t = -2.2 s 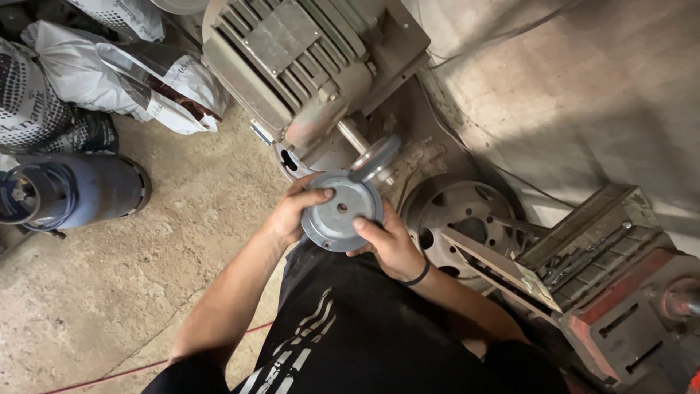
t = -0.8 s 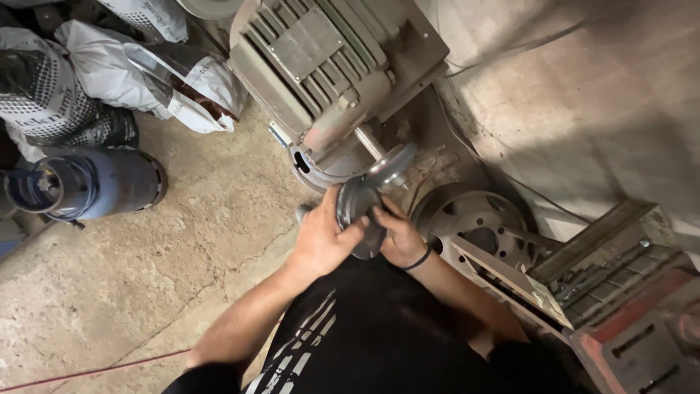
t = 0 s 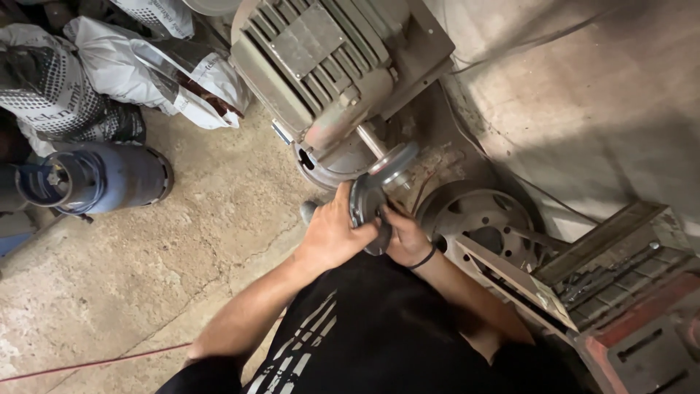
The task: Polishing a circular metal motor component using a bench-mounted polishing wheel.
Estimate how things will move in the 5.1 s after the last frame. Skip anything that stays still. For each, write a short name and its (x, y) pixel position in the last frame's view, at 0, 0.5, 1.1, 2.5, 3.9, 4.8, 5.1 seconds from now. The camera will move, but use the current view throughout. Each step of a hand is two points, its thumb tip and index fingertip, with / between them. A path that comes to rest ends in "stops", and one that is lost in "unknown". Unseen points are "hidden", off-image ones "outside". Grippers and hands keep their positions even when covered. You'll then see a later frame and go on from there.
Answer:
round grey metal motor end cover: (371, 214) (374, 211) (379, 208) (380, 206) (368, 209) (375, 206) (380, 202)
left hand: (384, 225)/(359, 196) (382, 218)/(363, 187) (384, 209)/(374, 179) (395, 224)/(377, 209) (377, 237)/(359, 188) (382, 215)/(368, 186) (385, 207)/(376, 185)
right hand: (385, 198)/(372, 203) (390, 200)/(372, 205) (393, 199)/(374, 196) (396, 206)/(381, 215) (381, 210)/(381, 194) (388, 206)/(383, 210) (391, 203)/(384, 209)

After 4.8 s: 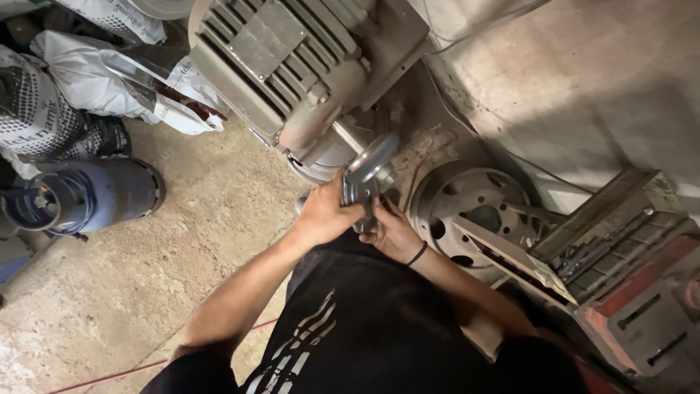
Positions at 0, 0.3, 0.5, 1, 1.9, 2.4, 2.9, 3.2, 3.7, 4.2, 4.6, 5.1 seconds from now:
round grey metal motor end cover: (361, 200) (366, 196) (373, 196) (375, 202) (345, 220) (334, 213) (332, 220) (343, 216) (348, 214) (320, 213) (340, 217) (353, 222)
left hand: (367, 210)/(352, 181) (370, 201)/(359, 179) (370, 201)/(364, 182) (372, 209)/(372, 190) (342, 223)/(343, 196) (334, 210)/(336, 182) (336, 221)/(333, 189) (346, 228)/(334, 205) (350, 227)/(336, 198) (321, 207)/(309, 200) (346, 211)/(334, 204) (352, 227)/(343, 219)
right hand: (376, 199)/(371, 203) (378, 195)/(371, 201) (381, 192)/(377, 193) (389, 211)/(391, 207) (359, 227)/(348, 226) (341, 224)/(339, 225) (344, 226)/(340, 221) (355, 216)/(360, 198) (360, 217)/(366, 197) (322, 214)/(328, 196) (344, 217)/(353, 208) (362, 227)/(367, 215)

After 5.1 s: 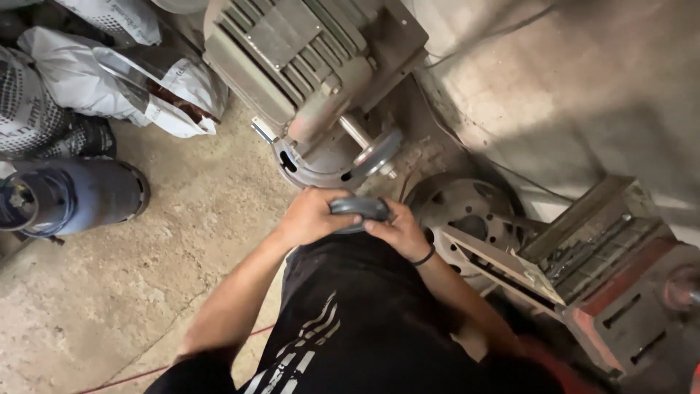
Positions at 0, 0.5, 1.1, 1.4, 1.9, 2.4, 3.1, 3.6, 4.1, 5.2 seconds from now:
round grey metal motor end cover: (358, 212) (329, 204) (335, 197) (342, 198) (350, 199) (356, 206) (338, 200) (355, 198) (336, 196) (349, 199)
left hand: (359, 214)/(350, 207) (332, 206)/(325, 189) (333, 191)/(321, 186) (341, 191)/(328, 182) (356, 193)/(346, 185) (362, 196)/(351, 189) (342, 187)/(332, 179) (358, 189)/(350, 181) (338, 194)/(330, 175) (351, 193)/(342, 186)
right hand: (365, 219)/(369, 208) (338, 205)/(350, 197) (335, 188)/(347, 186) (346, 190)/(359, 191) (355, 191)/(364, 192) (360, 195)/(367, 193) (341, 188)/(348, 188) (365, 193)/(371, 190) (337, 196)/(347, 191) (353, 200)/(361, 199)

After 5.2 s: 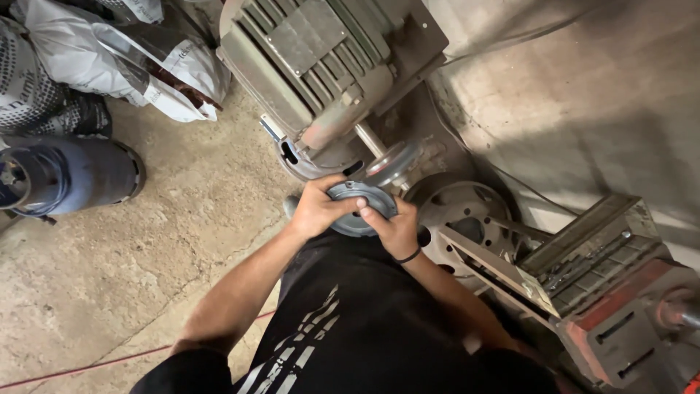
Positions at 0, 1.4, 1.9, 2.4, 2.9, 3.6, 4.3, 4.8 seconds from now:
round grey metal motor end cover: (360, 208) (370, 208) (354, 205) (339, 197) (338, 196) (368, 217) (342, 214) (345, 206)
left hand: (363, 203)/(355, 195) (380, 201)/(370, 195) (358, 199)/(349, 191) (341, 188)/(330, 183) (342, 186)/(330, 183) (367, 223)/(364, 194) (340, 220)/(334, 206) (345, 194)/(333, 186)
right hand: (363, 209)/(371, 207) (371, 207)/(380, 206) (358, 204)/(365, 201) (340, 194)/(348, 179) (334, 195)/(345, 175) (370, 226)/(384, 211) (343, 219)/(352, 208) (346, 200)/(359, 201)

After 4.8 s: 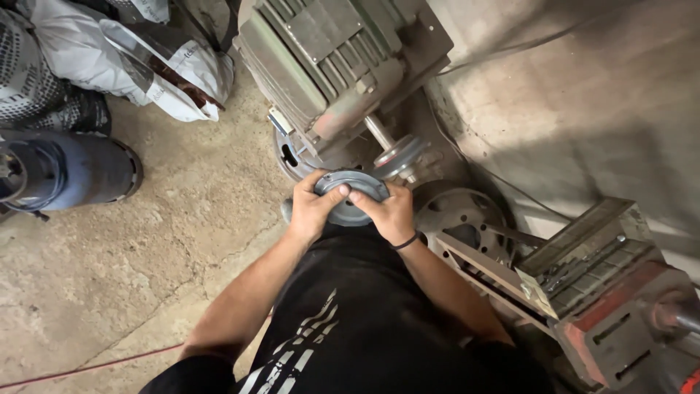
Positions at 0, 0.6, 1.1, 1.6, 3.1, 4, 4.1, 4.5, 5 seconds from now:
round grey metal motor end cover: (351, 198) (358, 199) (368, 201) (365, 195) (352, 192) (337, 202) (339, 200) (353, 192) (357, 195)
left hand: (351, 186)/(340, 178) (361, 189)/(349, 180) (377, 190)/(367, 181) (374, 190)/(365, 181) (358, 188)/(349, 178) (340, 207)/(339, 193) (342, 201)/(337, 189) (358, 186)/(351, 177) (365, 185)/(358, 177)
right hand: (352, 192)/(364, 194) (356, 192)/(366, 199) (370, 194)/(376, 196) (368, 197)/(370, 197) (355, 189)/(357, 191) (343, 210)/(348, 205) (346, 203)/(350, 201) (361, 189)/(361, 193) (366, 191)/(365, 192)

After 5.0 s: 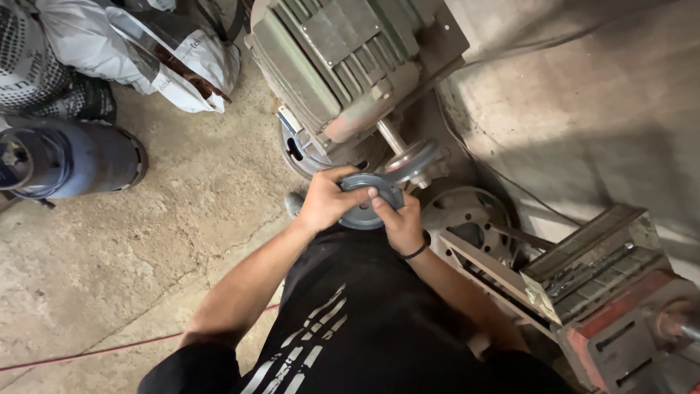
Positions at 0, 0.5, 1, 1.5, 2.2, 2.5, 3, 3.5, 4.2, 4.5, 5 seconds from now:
round grey metal motor end cover: (367, 201) (373, 204) (383, 207) (376, 208) (388, 206) (379, 205) (364, 200) (382, 207) (361, 196) (367, 201) (367, 196)
left hand: (376, 193)/(369, 185) (384, 197)/(376, 194) (393, 200)/(384, 199) (389, 199)/(379, 196) (400, 197)/(389, 197) (389, 195)/(380, 194) (373, 193)/(364, 190) (393, 197)/(383, 196) (367, 185)/(359, 183) (372, 192)/(365, 188) (376, 179)/(366, 176)
right hand: (376, 197)/(375, 197) (379, 198)/(378, 199) (387, 200)/(384, 203) (382, 201)/(380, 201) (391, 199)/(389, 201) (384, 200)/(384, 203) (374, 195)/(372, 198) (389, 200)/(388, 203) (369, 188)/(369, 186) (373, 196)/(374, 194) (369, 186)/(371, 174)

